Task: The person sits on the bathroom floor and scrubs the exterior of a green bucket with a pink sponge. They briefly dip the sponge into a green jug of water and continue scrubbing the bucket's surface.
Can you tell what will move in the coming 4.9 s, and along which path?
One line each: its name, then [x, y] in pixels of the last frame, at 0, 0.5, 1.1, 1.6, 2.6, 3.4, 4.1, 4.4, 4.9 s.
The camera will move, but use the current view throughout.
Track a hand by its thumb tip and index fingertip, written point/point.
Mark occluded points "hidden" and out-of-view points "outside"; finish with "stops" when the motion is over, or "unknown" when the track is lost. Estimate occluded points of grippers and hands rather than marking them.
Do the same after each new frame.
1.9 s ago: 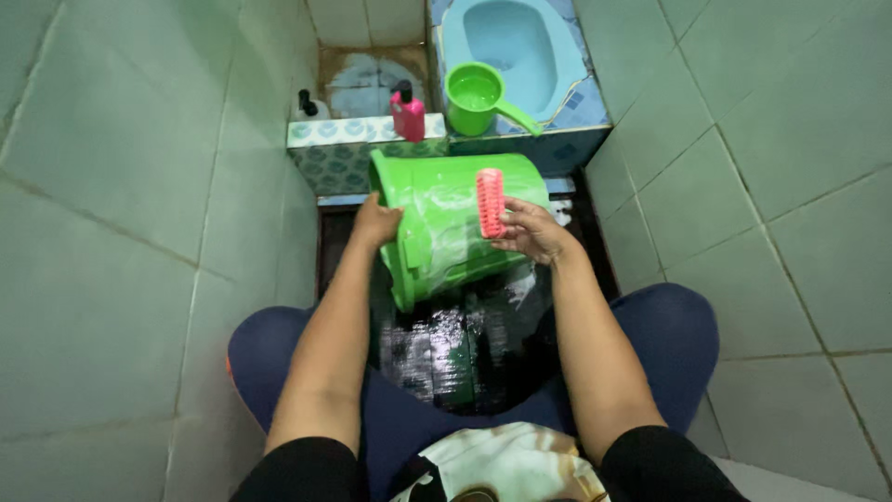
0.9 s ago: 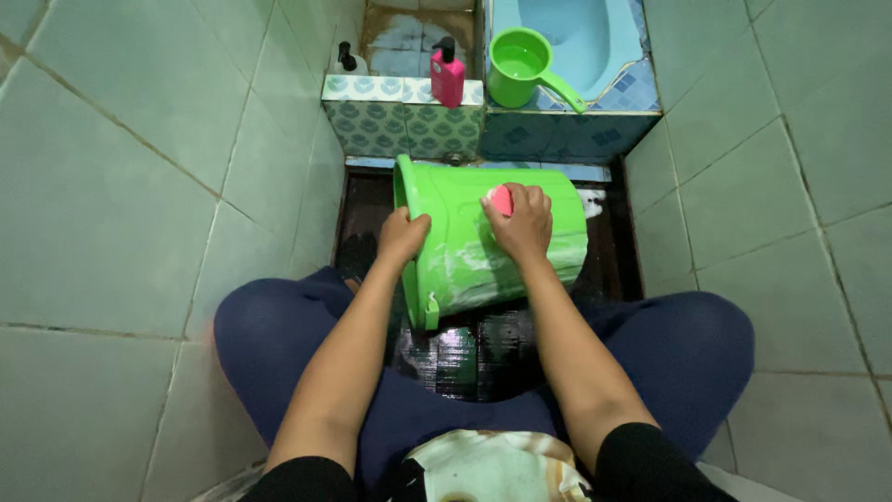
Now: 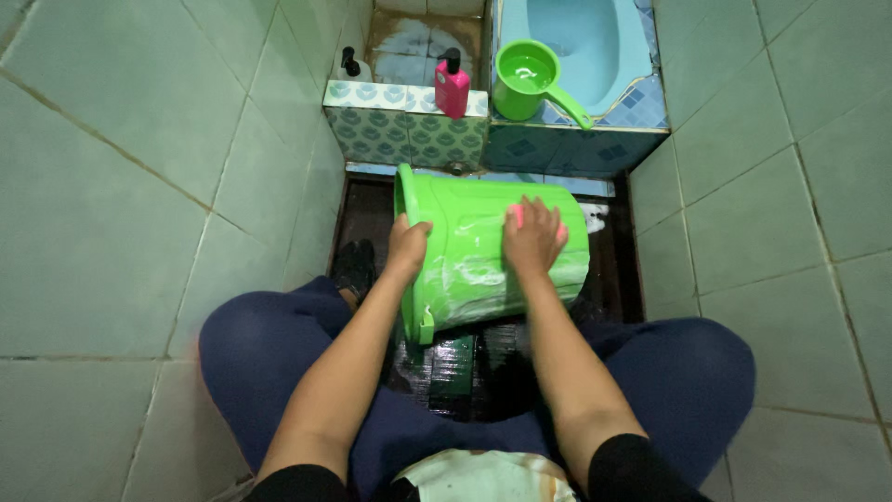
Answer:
pink scrub brush: [537, 223] [538, 229] [557, 229] [539, 225] [493, 230] [530, 225] [568, 220] [528, 224] [546, 228]
left hand: [428, 222]/[426, 217] [425, 212]/[415, 221] [425, 216]/[411, 226] [424, 215]/[412, 224] [424, 213]/[413, 224] [426, 211]/[414, 221] [426, 211]/[415, 221] [425, 211]/[415, 221] [411, 209]/[418, 216]
right hand: [507, 209]/[523, 193] [520, 219]/[529, 202] [536, 210]/[546, 196] [520, 212]/[524, 197] [475, 235]/[475, 218] [514, 221]/[511, 209] [546, 208]/[548, 193] [510, 214]/[520, 200] [533, 211]/[546, 199]

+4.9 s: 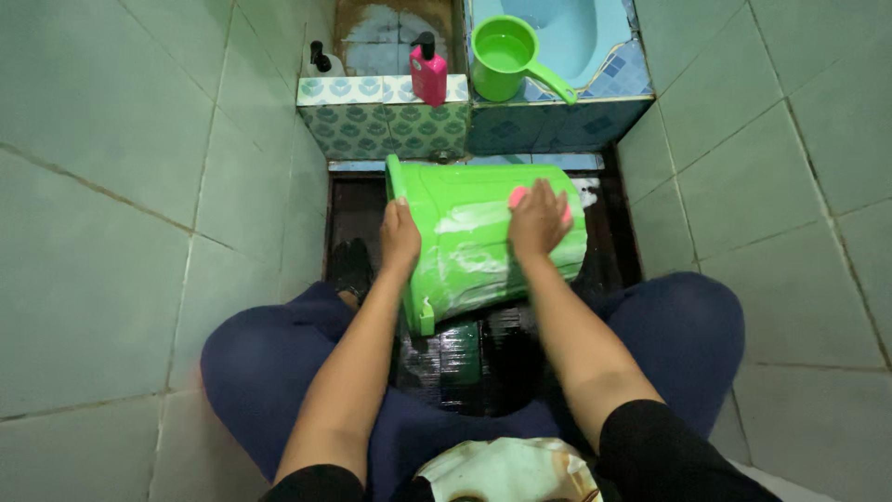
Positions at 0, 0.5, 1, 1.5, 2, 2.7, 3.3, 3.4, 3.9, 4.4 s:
pink scrub brush: [539, 206] [526, 215] [517, 219] [497, 221] [493, 233] [506, 232] [502, 230] [472, 239] [488, 234] [540, 229]
left hand: [401, 200]/[408, 206] [414, 204]/[423, 209] [415, 205]/[428, 210] [412, 203]/[423, 205] [416, 203]/[424, 205] [415, 203]/[423, 206] [417, 204]/[395, 189] [419, 206]/[391, 188] [409, 199]/[383, 186] [410, 202]/[382, 188]
right hand: [525, 190]/[538, 177] [506, 202]/[518, 185] [498, 203]/[507, 186] [480, 210]/[484, 187] [475, 228]/[478, 202] [486, 222]/[497, 197] [484, 224]/[491, 197] [456, 242]/[457, 214] [469, 237]/[474, 207] [525, 218]/[535, 202]

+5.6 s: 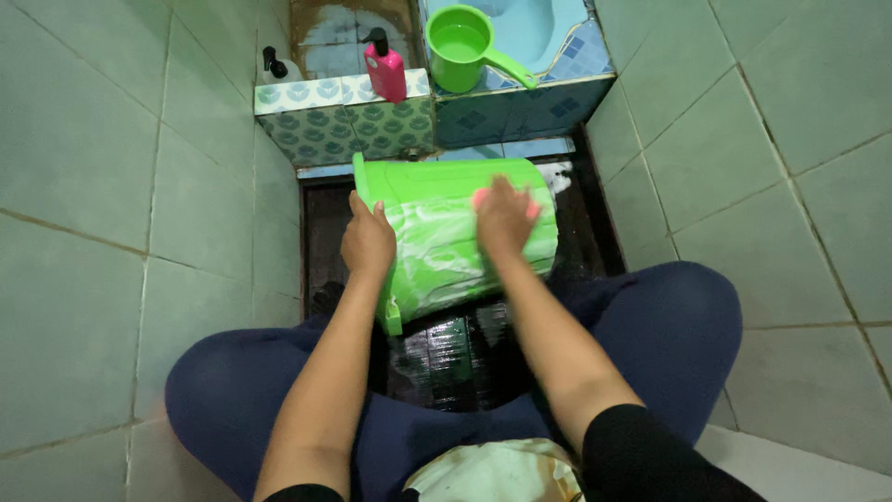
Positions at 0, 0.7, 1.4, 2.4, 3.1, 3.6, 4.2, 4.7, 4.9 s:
pink scrub brush: [506, 205] [439, 213] [447, 220] [517, 229] [467, 252] [508, 242] [523, 251] [514, 232] [459, 227]
right hand: [485, 196]/[496, 177] [426, 209]/[432, 186] [421, 225]/[432, 200] [483, 221]/[514, 194] [434, 257]/[456, 218] [476, 230]/[513, 203] [494, 233]/[538, 214] [486, 213]/[526, 193] [427, 229]/[456, 195]

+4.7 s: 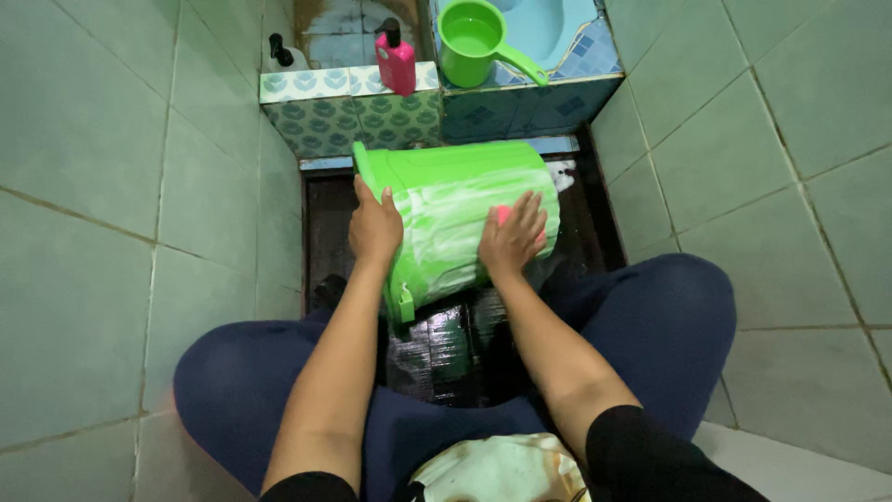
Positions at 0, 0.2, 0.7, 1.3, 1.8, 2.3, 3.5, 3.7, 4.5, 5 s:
pink scrub brush: [519, 226] [464, 220] [507, 209] [494, 217] [507, 218] [493, 219] [526, 216] [497, 216] [451, 239] [504, 226]
left hand: [389, 191]/[356, 176] [391, 191]/[357, 177] [400, 196]/[369, 175] [391, 188]/[376, 176] [394, 189]/[378, 177] [397, 190]/[380, 176] [398, 195]/[372, 170] [398, 194]/[373, 166] [377, 193]/[351, 166] [382, 184]/[353, 163]
right hand: [491, 206]/[532, 187] [432, 221]/[461, 187] [488, 191]/[512, 167] [474, 201]/[490, 176] [485, 204]/[500, 182] [471, 206]/[482, 181] [508, 195]/[520, 175] [475, 204]/[482, 179] [419, 251]/[431, 213] [472, 222]/[498, 188]

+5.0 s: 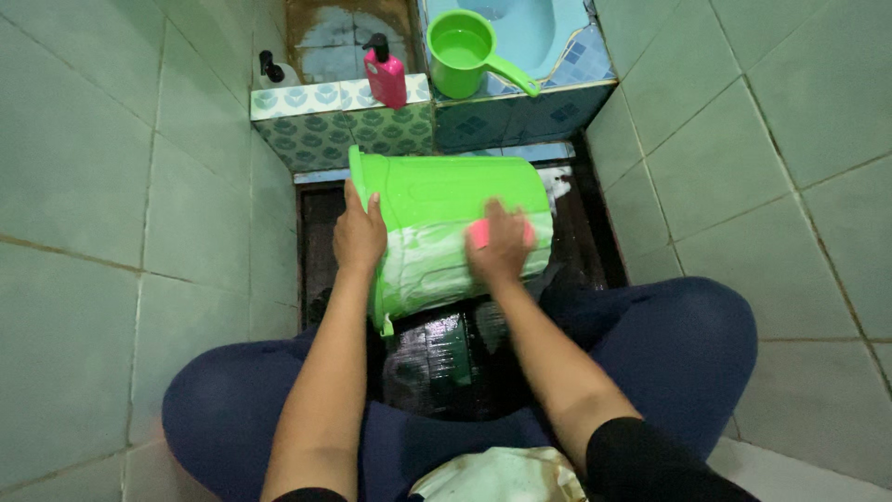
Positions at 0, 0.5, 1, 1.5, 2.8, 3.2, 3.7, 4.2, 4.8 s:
pink scrub brush: [500, 234] [522, 227] [512, 221] [499, 218] [495, 216] [490, 217] [451, 225] [434, 233] [446, 239]
left hand: [377, 197]/[347, 176] [386, 200]/[357, 183] [398, 206]/[365, 190] [400, 209]/[366, 180] [390, 203]/[359, 181] stops
right hand: [468, 231]/[493, 197] [499, 208]/[523, 185] [491, 200]/[513, 179] [473, 201]/[491, 175] [470, 203]/[479, 179] [467, 203]/[478, 177] [425, 220]/[425, 196] [408, 233]/[408, 209] [422, 237]/[423, 214]

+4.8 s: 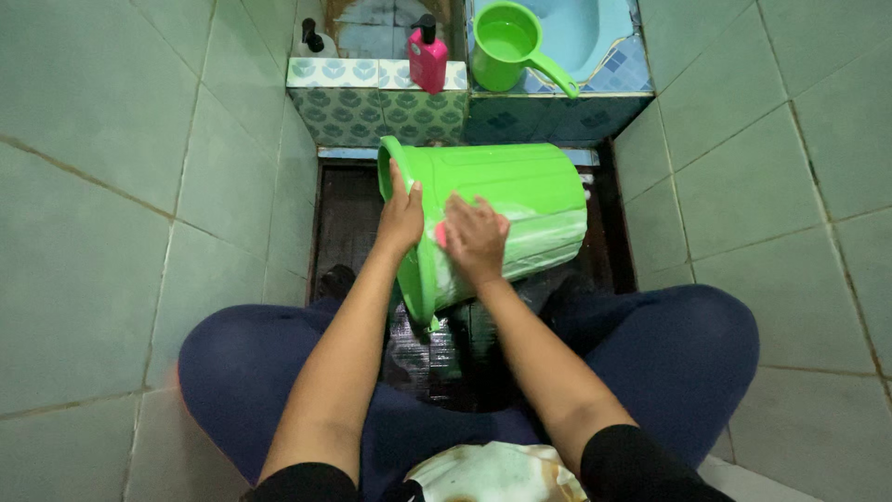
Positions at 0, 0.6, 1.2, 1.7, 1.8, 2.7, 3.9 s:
pink scrub brush: [471, 229] [483, 232] [490, 232] [504, 217] [526, 215] [487, 212] [500, 222]
right hand: [448, 224]/[452, 201] [461, 228]/[463, 204] [471, 224]/[477, 197] [482, 204]/[490, 180] [506, 197]/[517, 177] [463, 205]/[470, 178] [478, 210]/[488, 184]

